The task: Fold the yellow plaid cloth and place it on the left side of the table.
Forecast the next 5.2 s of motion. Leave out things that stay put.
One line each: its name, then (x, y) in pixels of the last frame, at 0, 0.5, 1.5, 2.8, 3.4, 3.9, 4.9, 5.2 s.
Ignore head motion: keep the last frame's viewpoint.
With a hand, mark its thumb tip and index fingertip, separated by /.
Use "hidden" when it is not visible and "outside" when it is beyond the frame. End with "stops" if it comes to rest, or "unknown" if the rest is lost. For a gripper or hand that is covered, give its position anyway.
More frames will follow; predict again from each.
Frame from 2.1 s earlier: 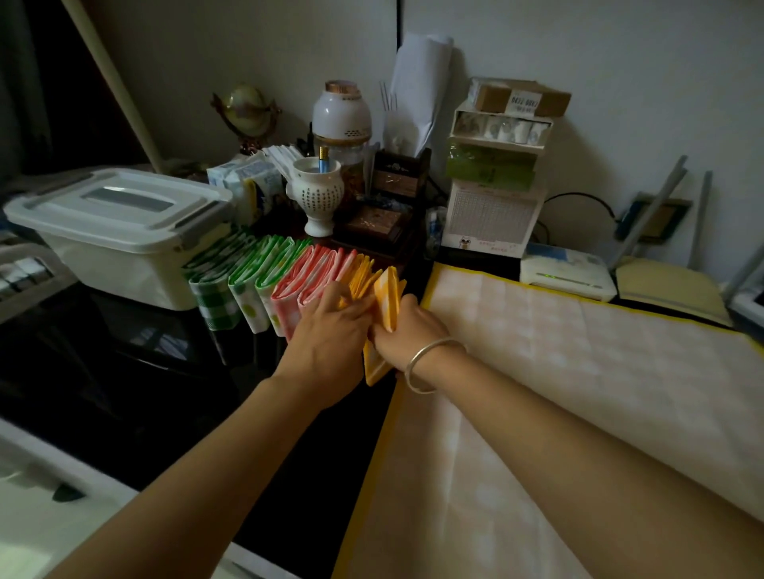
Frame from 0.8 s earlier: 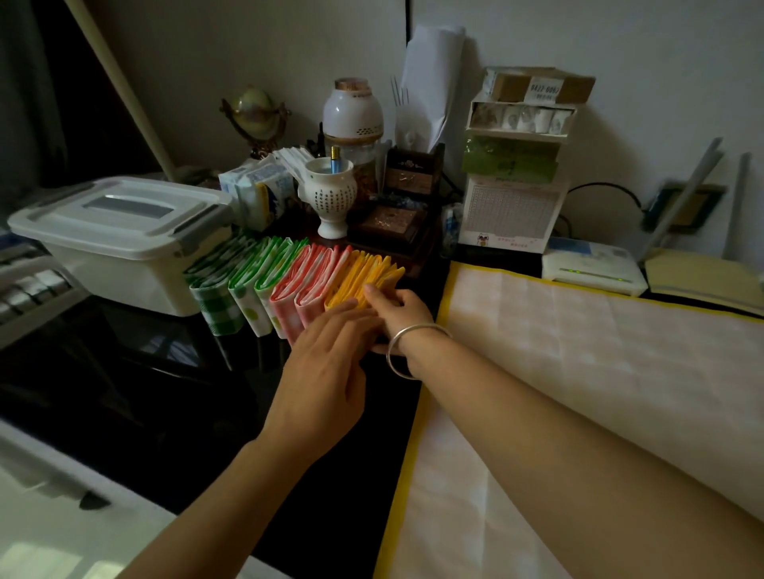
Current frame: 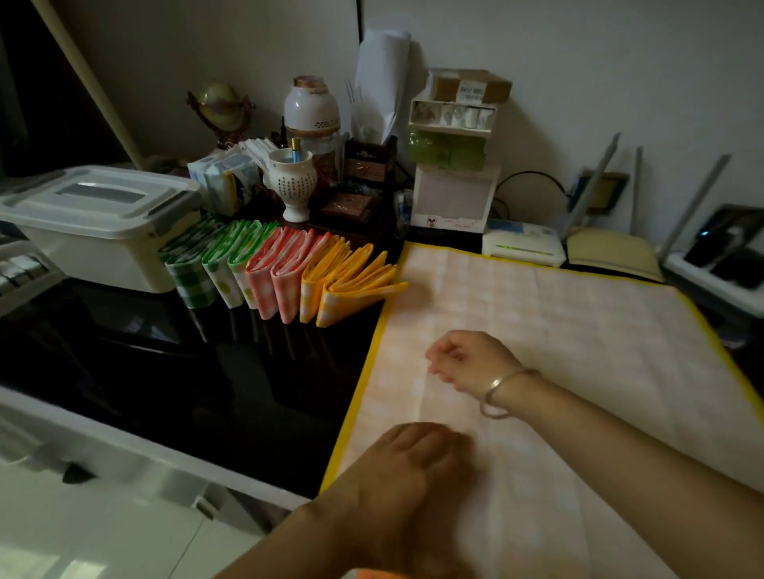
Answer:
yellow plaid cloth: (543, 376) (543, 376) (518, 377) (506, 393) (507, 393) (506, 392) (500, 389) (487, 382)
left hand: (459, 559)/(478, 457) outside/(495, 475) (424, 487)/(432, 466) (401, 354)/(375, 374) (520, 427)/(500, 369) (515, 436)/(494, 383) (593, 483)/(602, 396) (587, 489)/(593, 398)
right hand: (430, 356)/(429, 363) (575, 574)/(571, 528) outside (640, 405)/(637, 406) (630, 402)/(632, 400) (611, 412)/(622, 374) (573, 315)/(565, 296) (548, 310)/(540, 281)

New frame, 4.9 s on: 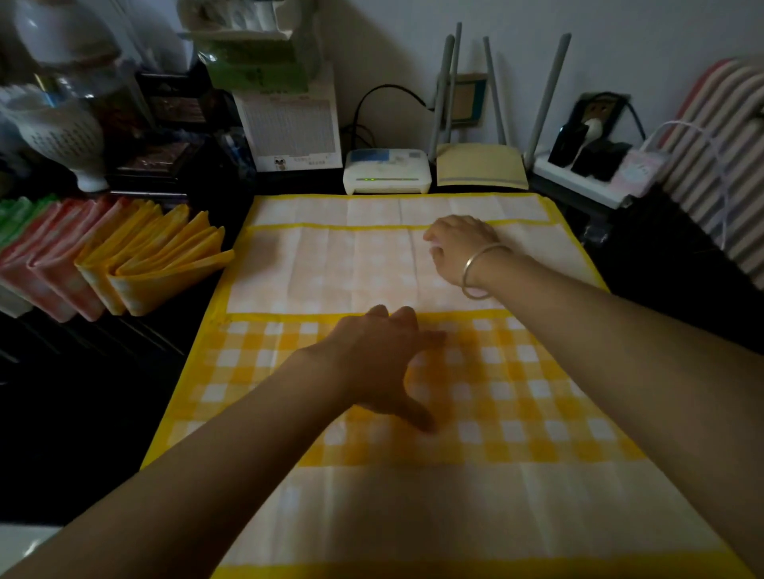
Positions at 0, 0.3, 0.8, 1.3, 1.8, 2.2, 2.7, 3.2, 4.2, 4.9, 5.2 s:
yellow plaid cloth: (412, 328) (394, 319) (411, 324) (425, 390) (423, 391) (420, 399) (418, 392) (416, 391) (413, 392) (412, 422) (415, 419)
left hand: (436, 418)/(450, 324) (436, 424)/(444, 329) (434, 425)/(445, 320) (349, 463)/(351, 457) (320, 466)/(323, 458) (334, 449)/(316, 453) (416, 463)/(396, 337) (388, 391)/(347, 315) (375, 484)/(378, 458) (363, 436)/(364, 421) (364, 367)/(358, 365)
right hand: (431, 243)/(425, 224) (413, 243)/(405, 212) (419, 205)/(425, 196) (449, 441)/(444, 426) (460, 473)/(439, 449) (457, 472)/(437, 465) (410, 379)/(401, 342) (509, 340)/(535, 300) (513, 339)/(535, 293) (466, 431)/(471, 413) (451, 383)/(452, 365)

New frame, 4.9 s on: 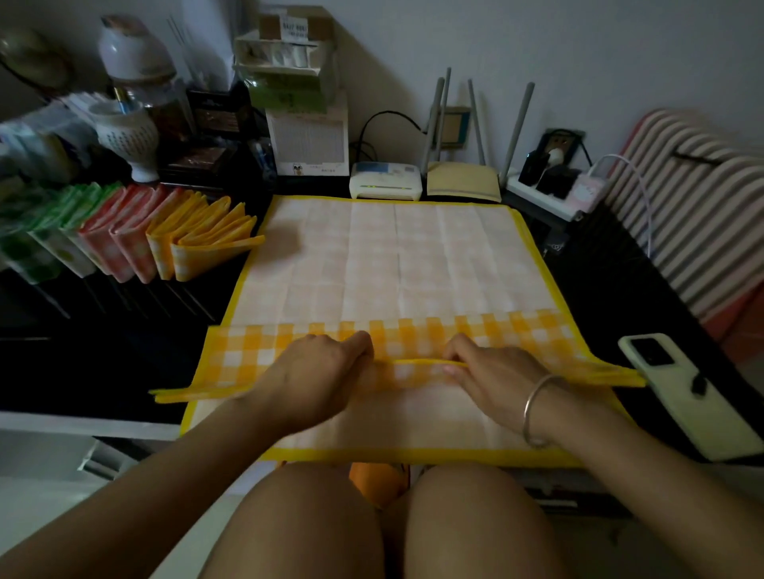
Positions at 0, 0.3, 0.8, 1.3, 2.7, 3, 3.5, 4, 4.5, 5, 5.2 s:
yellow plaid cloth: (400, 355) (402, 359) (398, 363) (399, 363) (390, 358) (397, 360) (403, 361) (404, 356) (407, 352) (319, 324) (283, 337)
left hand: (366, 356)/(365, 354) (366, 319)/(361, 321) (363, 336)/(354, 331) (363, 330)/(350, 331) (361, 346)/(366, 313) (381, 364)/(383, 320) (389, 369)/(380, 313) (391, 372)/(390, 327) (398, 374)/(399, 331) (264, 367)/(261, 369) (202, 358)/(217, 363)
right hand: (439, 362)/(444, 354) (430, 332)/(431, 322) (438, 337)/(428, 334) (435, 337)/(420, 323) (402, 350)/(393, 314) (410, 354)/(401, 317) (503, 319)/(490, 298) (496, 388)/(494, 399) (479, 338)/(479, 357) (325, 319)/(336, 318) (295, 351)/(297, 339)

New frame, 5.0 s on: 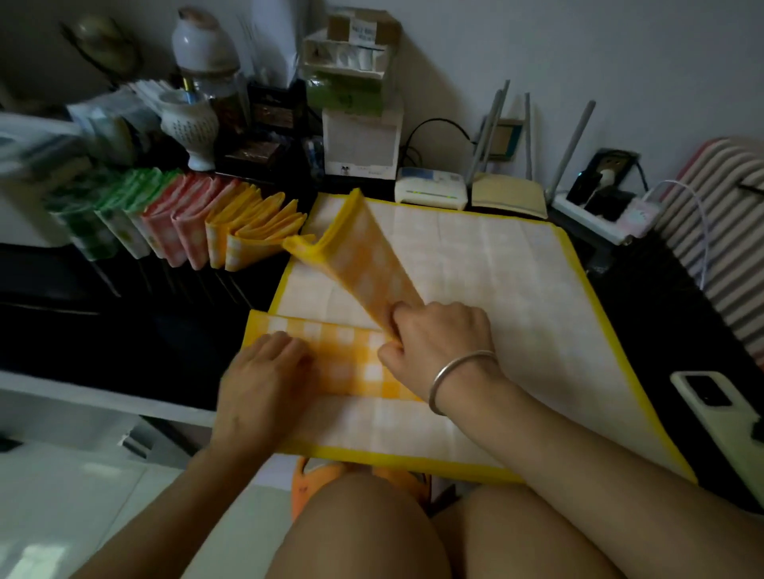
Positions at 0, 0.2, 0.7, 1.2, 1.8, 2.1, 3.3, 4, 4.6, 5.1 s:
yellow plaid cloth: (370, 328) (325, 337) (315, 358) (328, 361) (351, 363) (354, 364) (387, 349) (313, 363) (321, 361) (332, 358)
left hand: (310, 365)/(305, 367) (249, 350)/(263, 356) (265, 338)/(253, 328) (307, 329)/(315, 279) (333, 352)/(328, 314) (333, 352)/(327, 311) (387, 375)/(376, 321) (259, 300)/(275, 282) (314, 341)/(303, 303) (315, 340)/(305, 302)
right hand: (382, 325)/(392, 325) (344, 352)/(344, 341) (328, 356)/(354, 363) (357, 351)/(346, 315) (385, 325)/(396, 277) (442, 329)/(449, 370) (450, 286)/(466, 315) (307, 311)/(309, 338) (327, 323)/(326, 290) (333, 340)/(334, 327)

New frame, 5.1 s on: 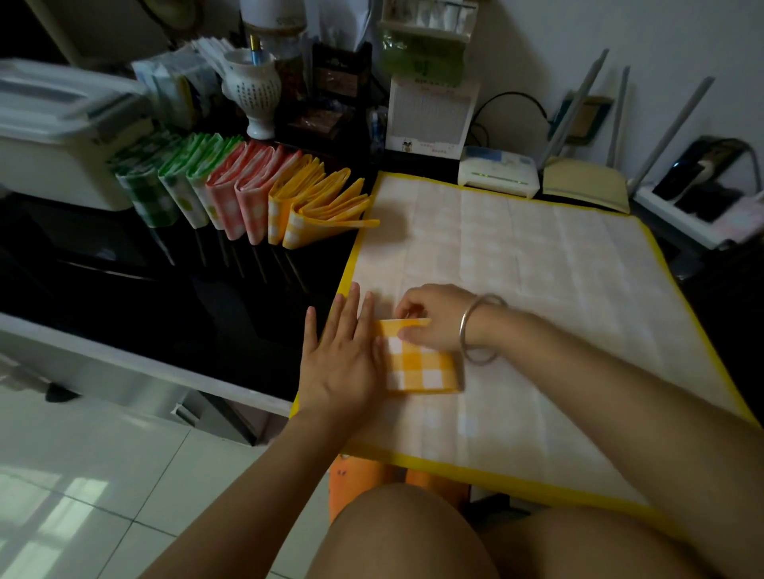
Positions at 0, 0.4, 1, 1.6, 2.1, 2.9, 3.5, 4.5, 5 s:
yellow plaid cloth: (325, 215) (325, 215) (321, 204) (290, 179) (285, 171) (303, 210) stops
yellow plaid cloth: (403, 355) (399, 342) (360, 211) (309, 187) (302, 181) (331, 211) (349, 218) (349, 218) (319, 269)
left hand: (381, 331)/(368, 288) (364, 313)/(346, 272) (282, 237)/(295, 193) (304, 213)/(296, 197) (296, 199)/(289, 200) (367, 329)/(385, 319) (444, 468)/(434, 395) (361, 334)/(346, 355) (311, 310)/(342, 266)
right hand: (396, 332)/(396, 317) (396, 320)/(399, 318) (371, 195)/(375, 204) (325, 164)/(335, 184) (299, 164)/(314, 186) (360, 208)/(359, 214) (522, 386)/(517, 385) (567, 426)/(574, 438) (417, 367)/(410, 329)

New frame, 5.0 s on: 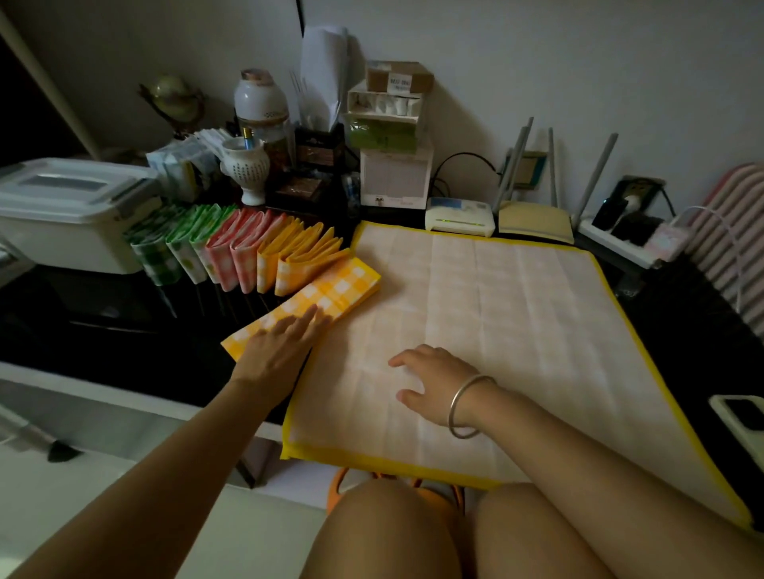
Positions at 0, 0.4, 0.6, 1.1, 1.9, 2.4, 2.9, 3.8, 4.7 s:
yellow plaid cloth: (304, 308) (270, 317) (270, 309) (281, 320) stops
yellow plaid cloth: (477, 340) (477, 340) (477, 340) (477, 340) (474, 337) (498, 367) (490, 384) (473, 364) (478, 372)
left hand: (300, 346)/(325, 305) (288, 346)/(302, 307) (287, 342)/(299, 301) (373, 382)/(386, 353) (423, 378)/(405, 380) (431, 325)/(439, 300) (426, 388)/(431, 360) (426, 380)/(419, 351) (458, 421)/(450, 334)
right hand: (394, 387)/(387, 355) (399, 388)/(390, 359) (409, 390)/(399, 360) (489, 474)/(467, 392) (551, 410)/(548, 407) (559, 351)/(579, 356) (545, 378)/(552, 368) (509, 370)/(520, 332) (514, 316)/(506, 286)

